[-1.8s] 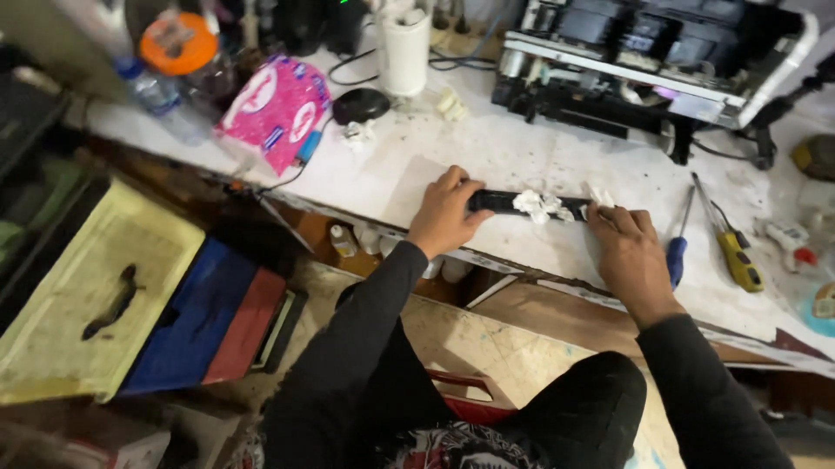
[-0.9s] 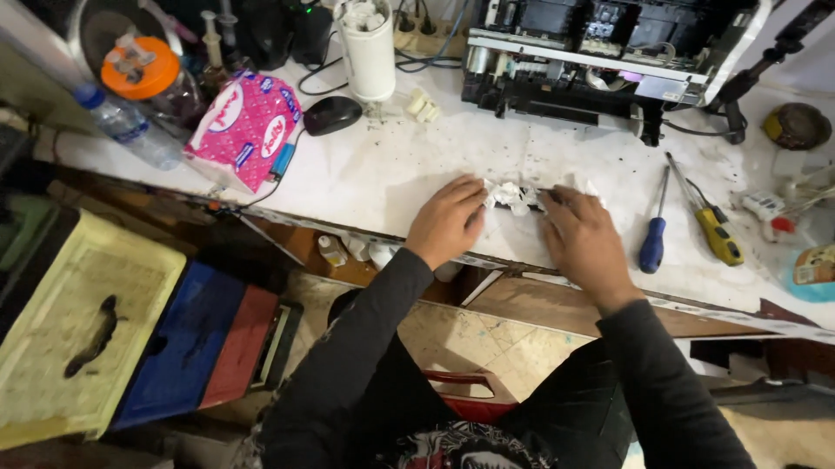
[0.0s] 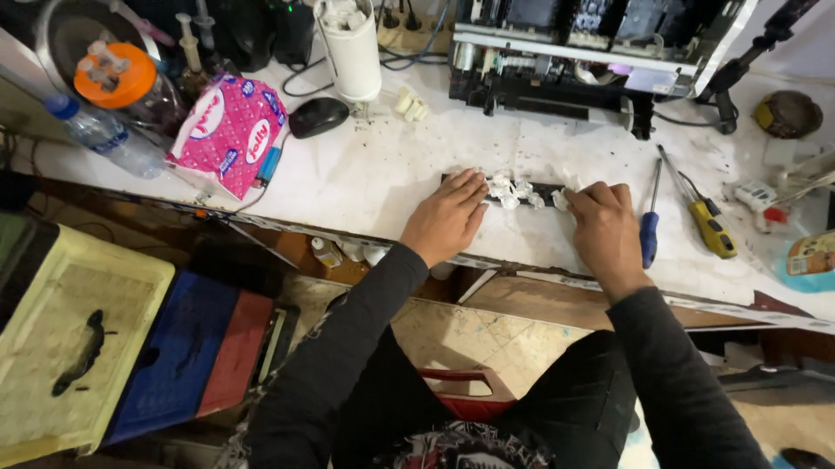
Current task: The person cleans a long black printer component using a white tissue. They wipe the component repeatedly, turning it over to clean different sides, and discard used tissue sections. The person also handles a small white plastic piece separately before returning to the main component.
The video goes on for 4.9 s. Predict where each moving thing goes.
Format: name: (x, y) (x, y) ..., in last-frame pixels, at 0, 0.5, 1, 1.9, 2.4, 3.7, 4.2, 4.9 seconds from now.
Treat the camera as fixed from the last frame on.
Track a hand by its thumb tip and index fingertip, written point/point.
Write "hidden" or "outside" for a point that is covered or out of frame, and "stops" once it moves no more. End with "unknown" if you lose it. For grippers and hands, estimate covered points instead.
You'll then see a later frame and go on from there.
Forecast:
crumpled white tissue: (510, 191) (487, 188) (479, 189) (471, 193) (458, 196) (469, 196) (488, 188) (497, 193)
left hand: (488, 207)/(490, 188) (463, 197)/(458, 159) (459, 203)/(462, 177) (457, 202)/(449, 150) (447, 204)/(450, 149) (454, 204)/(462, 158) stops
right hand: (572, 208)/(567, 195) (512, 200)/(510, 170) (489, 198)/(490, 175) (484, 197)/(476, 188) (460, 196)/(461, 203) (480, 193)/(474, 199) (486, 181)/(481, 173) (497, 184)/(490, 182)

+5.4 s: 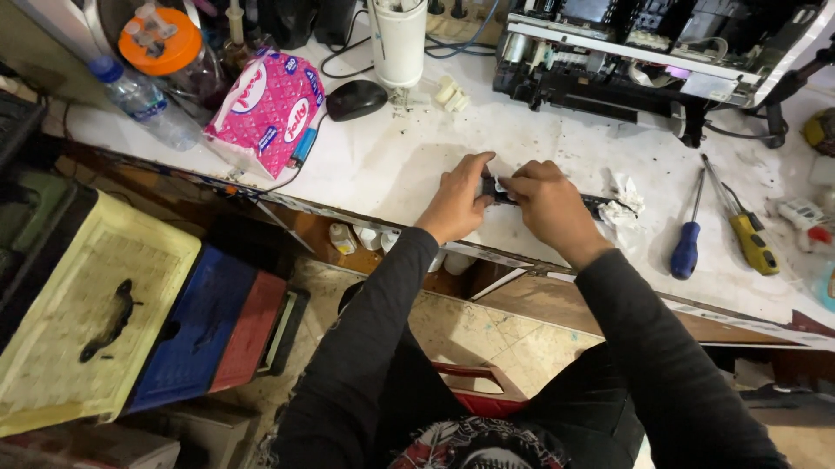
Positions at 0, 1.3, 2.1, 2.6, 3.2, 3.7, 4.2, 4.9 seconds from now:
crumpled white tissue: (504, 186) (537, 187) (539, 195) (544, 192) (570, 200) (559, 197) (566, 206) (577, 205)
left hand: (489, 198)/(494, 155) (490, 200)/(500, 176) (502, 203)/(501, 182) stops
right hand: (515, 192)/(505, 190) (539, 199)/(535, 182) (535, 193)/(534, 184) (537, 193)/(535, 181) (570, 189)/(567, 176) (561, 203)/(561, 196) (568, 209)/(568, 203) (581, 208)/(583, 204)

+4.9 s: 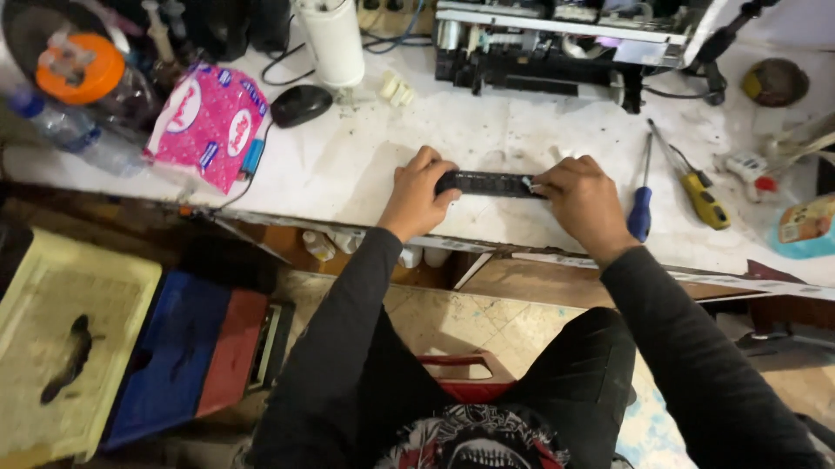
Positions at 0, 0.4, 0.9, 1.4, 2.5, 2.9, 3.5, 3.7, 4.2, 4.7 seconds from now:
long black printer component: (506, 185) (504, 184) (505, 185) (505, 187) (514, 185) (515, 189) (519, 185) (514, 185) (516, 169) (509, 166)
crumpled white tissue: (534, 184) (533, 180) (538, 183) (563, 189) (589, 189) (594, 197) (591, 165) (556, 186) (600, 169) (568, 160)
left hand: (458, 198)/(455, 175) (457, 195)/(455, 175) (456, 194)/(455, 175) (458, 195)/(455, 174) (461, 195)/(457, 174) (460, 194)/(457, 174) (459, 194)/(457, 173) (458, 194)/(456, 173) (461, 172)/(459, 168) (464, 184)/(449, 159)
right hand: (538, 187)/(539, 182) (538, 179)/(532, 176) (541, 182)/(546, 183) (552, 212)/(561, 181) (590, 188)/(587, 178) (590, 205)/(582, 187) (589, 175)/(586, 152) (566, 206)/(553, 182) (588, 176)/(603, 159) (572, 178)/(573, 150)

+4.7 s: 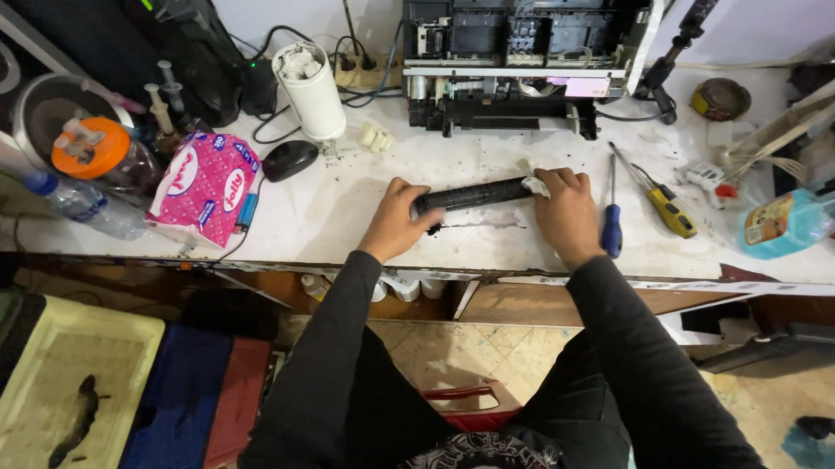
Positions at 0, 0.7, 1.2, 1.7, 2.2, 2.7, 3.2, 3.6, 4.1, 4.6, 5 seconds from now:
long black printer component: (480, 194) (468, 189) (468, 181) stops
crumpled white tissue: (535, 184) (535, 175) (456, 215) (422, 238) (494, 215) (490, 232) (493, 235) (507, 233) (510, 227) (548, 214) (451, 214)
left hand: (441, 214)/(426, 193) (421, 212)/(416, 191) (412, 203)/(410, 189) (402, 199)/(403, 184) (444, 229)/(447, 190) (477, 234)/(474, 231) (480, 228)/(486, 230) (499, 254)/(504, 212) (450, 229)/(444, 181) (369, 214)/(354, 185) (382, 219)/(373, 188)
right hand: (541, 200)/(538, 175) (529, 190)/(540, 163) (456, 218)/(449, 212) (424, 249)/(417, 241) (487, 209)/(492, 196) (495, 221)/(497, 218) (501, 243)/(496, 230) (521, 237)/(515, 219) (484, 234)/(522, 212) (546, 221)/(556, 206) (454, 233)/(448, 235)

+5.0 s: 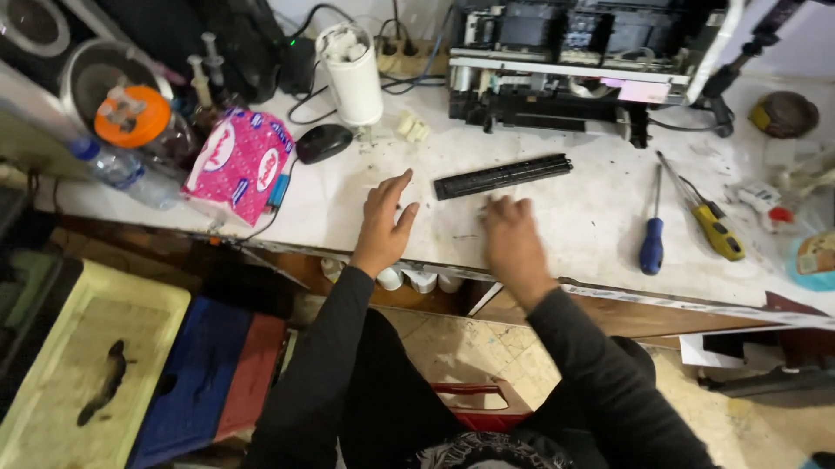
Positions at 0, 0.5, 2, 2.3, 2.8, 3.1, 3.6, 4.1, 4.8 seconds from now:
long black printer component: (502, 176) (502, 176) (530, 168) (527, 185) (519, 189) (519, 187) (518, 184) (534, 202) (526, 203)
crumpled white tissue: (488, 207) (453, 209) (490, 194) (548, 183) (544, 180) (583, 166) (529, 193) (535, 208) (591, 195)
left hand: (417, 207)/(412, 174) (414, 200)/(409, 172) (474, 205)/(477, 182) (476, 217)/(473, 177) (476, 224)/(465, 183) (472, 221)/(467, 199) (472, 219)/(472, 207) (470, 209)/(475, 192) (471, 206)/(479, 198)
right hand: (489, 228)/(482, 229) (458, 218)/(448, 201) (488, 203)/(496, 188) (541, 193)/(549, 178) (546, 186)/(549, 174) (572, 170)/(579, 160) (516, 201)/(521, 189) (521, 216)/(529, 201) (582, 200)/(585, 185)

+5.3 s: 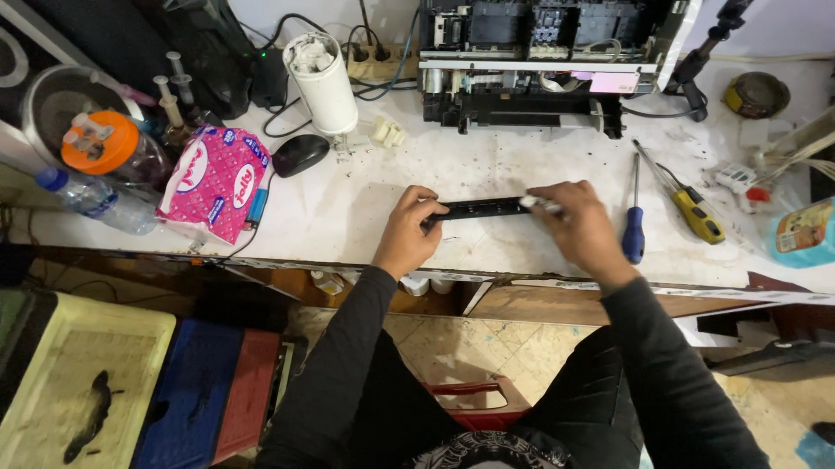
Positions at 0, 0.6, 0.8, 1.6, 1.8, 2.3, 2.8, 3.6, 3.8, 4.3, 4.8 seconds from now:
long black printer component: (493, 207) (498, 204) (495, 205) (492, 200) (496, 201) (492, 200) (483, 189) (478, 182) (476, 179) (475, 190) (476, 195)
crumpled white tissue: (538, 205) (594, 186) (545, 208) (561, 198) (563, 193) (545, 200) (443, 215) (437, 215) (434, 214) (552, 167) (528, 169)
left hand: (438, 223)/(445, 214) (448, 228)/(442, 221) (449, 225)/(442, 219) (448, 227)/(443, 214) (448, 228)/(443, 210) (441, 229)/(431, 209) stops
right hand: (534, 213)/(529, 195) (584, 186)/(591, 175) (542, 220)/(543, 200) (558, 206)/(562, 193) (560, 201)/(564, 191) (538, 205)/(541, 192) (460, 229)/(447, 213) (422, 218)/(426, 208) (426, 223)/(433, 209) (532, 167)/(538, 160) (525, 172)/(522, 164)

